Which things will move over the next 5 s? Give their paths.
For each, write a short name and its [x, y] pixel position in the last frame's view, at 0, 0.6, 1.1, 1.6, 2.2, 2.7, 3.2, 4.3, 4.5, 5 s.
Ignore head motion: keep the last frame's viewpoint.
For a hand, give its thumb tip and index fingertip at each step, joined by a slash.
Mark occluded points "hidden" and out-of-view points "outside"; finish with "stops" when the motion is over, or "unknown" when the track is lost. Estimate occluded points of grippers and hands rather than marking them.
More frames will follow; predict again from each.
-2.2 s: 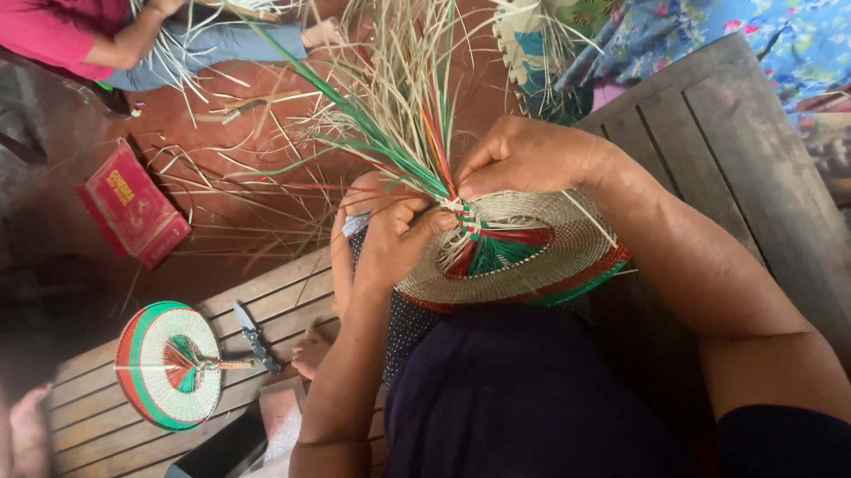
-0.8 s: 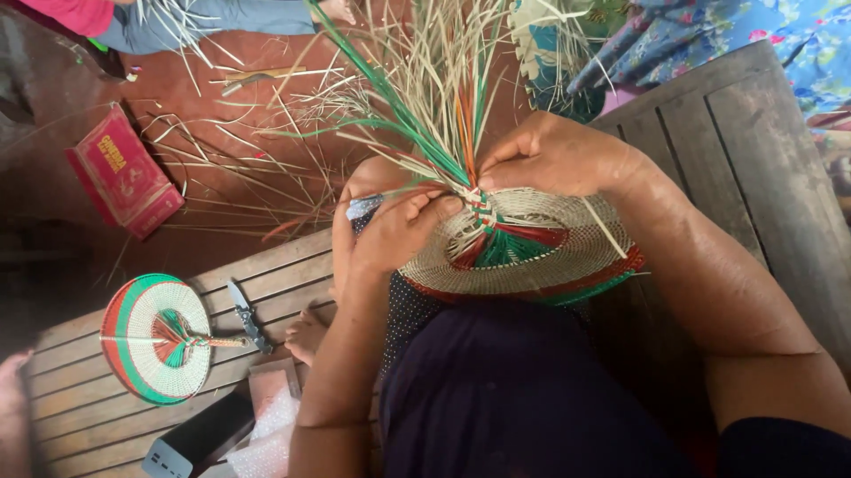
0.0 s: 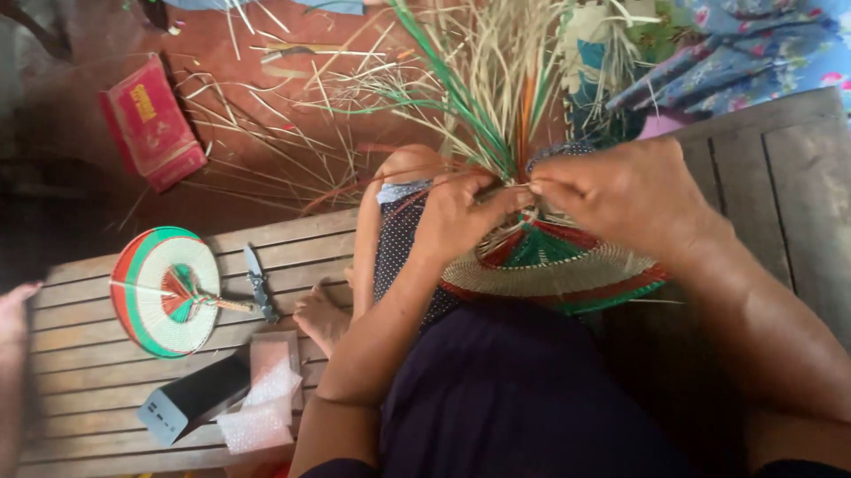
unfinished woven fan with long loose strands: [535, 242] [535, 248] [525, 257] [551, 261] [531, 255] [538, 251] [542, 252] [513, 273] [515, 280] [544, 271]
left hand: [529, 197]/[483, 219] [524, 197]/[507, 208] [545, 199]/[529, 199] [565, 219]/[576, 181] [543, 202]/[548, 185] [546, 206]/[529, 208] [539, 211]/[514, 222] [551, 214]/[487, 194] [542, 199]/[516, 188] [477, 116]/[485, 188]
right hand: [545, 181]/[551, 192] [550, 199]/[548, 203] [579, 240]/[562, 218] [611, 213]/[614, 202] [560, 207]/[567, 207] [566, 209]/[576, 204] [568, 205]/[566, 212] [509, 209]/[535, 239] [508, 211]/[529, 243] [513, 199]/[531, 224]

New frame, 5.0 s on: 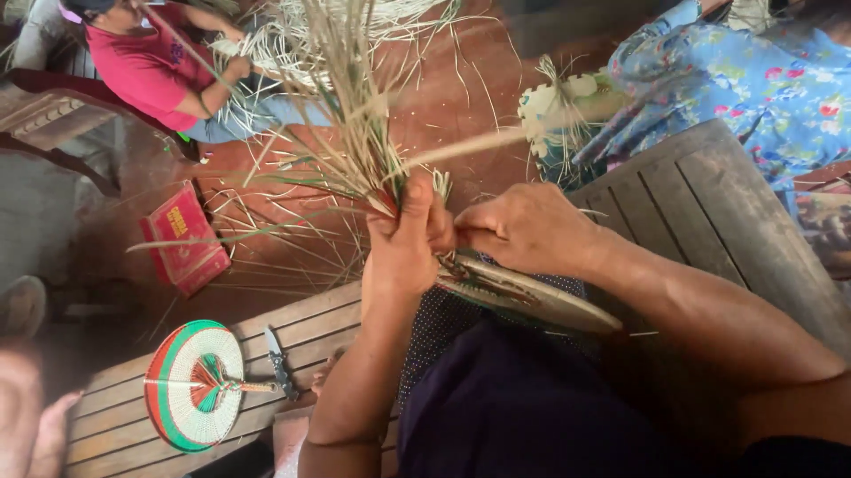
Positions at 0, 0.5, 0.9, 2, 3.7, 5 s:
unfinished woven fan with long loose strands: [489, 279] [491, 277] [485, 263] [454, 221] [490, 255] [488, 272]
left hand: [412, 174]/[430, 222] [368, 191]/[390, 214] [361, 196]/[381, 220] [336, 137]/[377, 169] [167, 264]/[146, 243] [101, 183]/[121, 208]
right hand: [457, 230]/[478, 248] [445, 224]/[422, 221] [446, 227]/[454, 243] [435, 195]/[458, 195] [461, 207]/[479, 214] [461, 222]/[485, 234]

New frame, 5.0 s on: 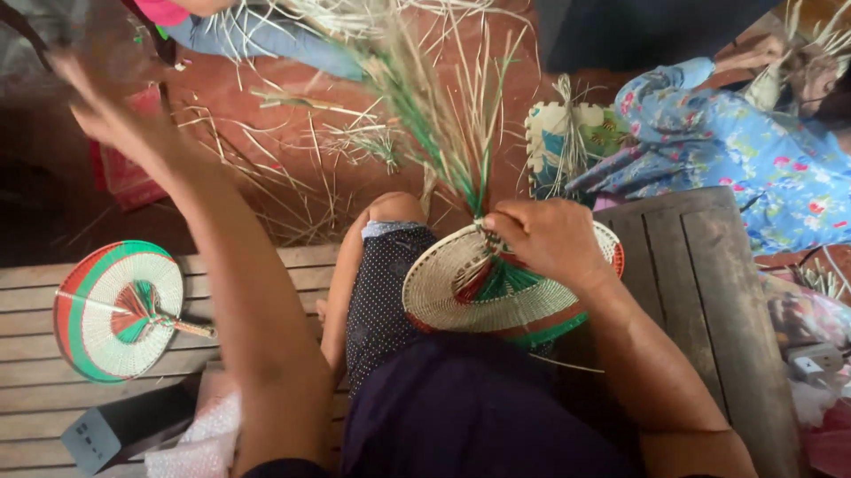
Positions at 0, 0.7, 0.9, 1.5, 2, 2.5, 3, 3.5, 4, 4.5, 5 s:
left hand: [92, 46]/[104, 84] [441, 230]/[434, 232] [399, 224]/[398, 233] [505, 228]/[464, 232] [498, 230]/[478, 231] [494, 218]/[482, 217] [487, 219]/[474, 216] [501, 218]/[487, 214] [494, 219]/[479, 209] [491, 222]/[477, 221] [494, 224]/[488, 211]
right hand: [489, 215]/[506, 234] [493, 221]/[494, 225] [489, 222]/[496, 226] [507, 223]/[514, 220] [515, 233]/[500, 224] [523, 210]/[500, 202] [575, 174]/[577, 179] [519, 195]/[512, 198] [519, 192]/[518, 187] [518, 194]/[514, 185] [505, 206]/[499, 210]

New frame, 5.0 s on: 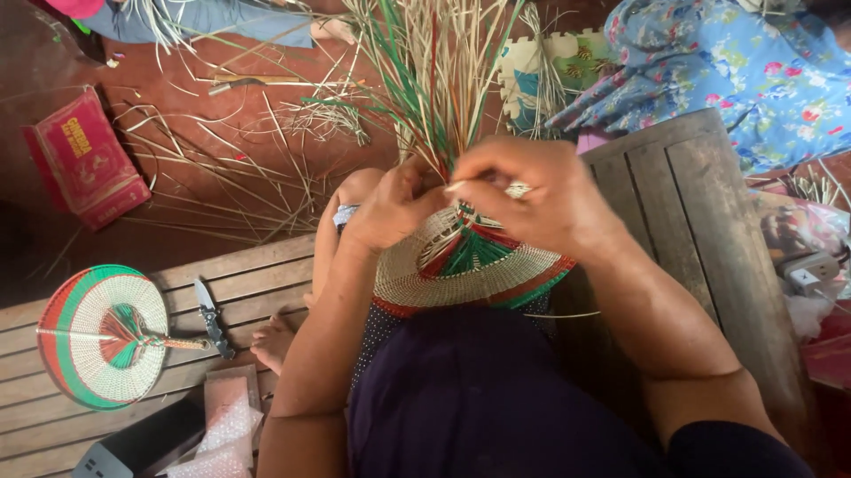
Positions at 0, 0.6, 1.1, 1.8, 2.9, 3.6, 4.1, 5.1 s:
left hand: [461, 194]/[453, 180] [460, 191]/[455, 190] [460, 196]/[447, 202] [466, 191]/[458, 187] [443, 194]/[439, 191] [465, 203]/[438, 213] [466, 202]/[430, 215] [448, 189]/[421, 201]
right hand: [460, 182]/[452, 188] [482, 163]/[470, 159] [479, 154]/[483, 146] [465, 178]/[470, 171] [455, 193]/[442, 192] [494, 196]/[481, 214] [491, 188]/[482, 205] [470, 237]/[478, 248]

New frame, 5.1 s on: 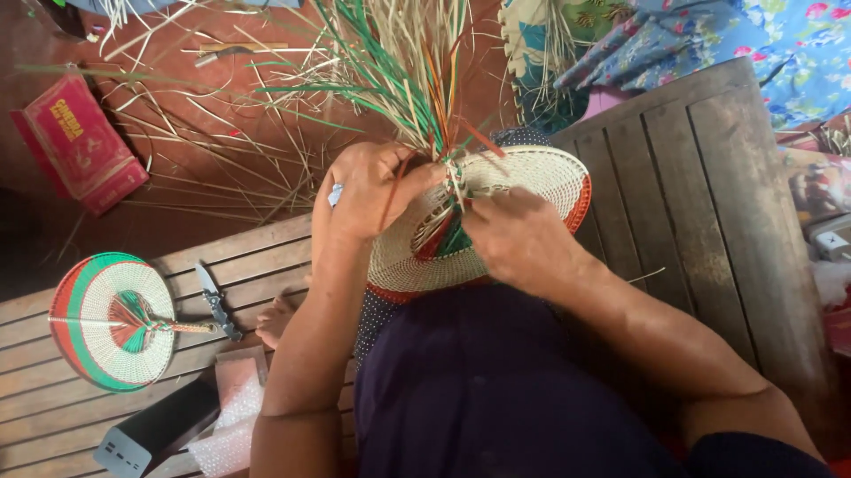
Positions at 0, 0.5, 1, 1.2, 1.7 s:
unfinished woven fan with long loose strands: [457, 223] [465, 218] [468, 218] [475, 220] [480, 233]
left hand: [442, 168]/[414, 182] [447, 175]/[405, 195] [448, 159]/[415, 185] [459, 175]/[430, 198] [472, 178]/[444, 197]
right hand: [468, 220]/[478, 230] [481, 265]/[486, 263] [476, 267]/[480, 265] [482, 259]/[488, 258] [469, 172]/[480, 154]

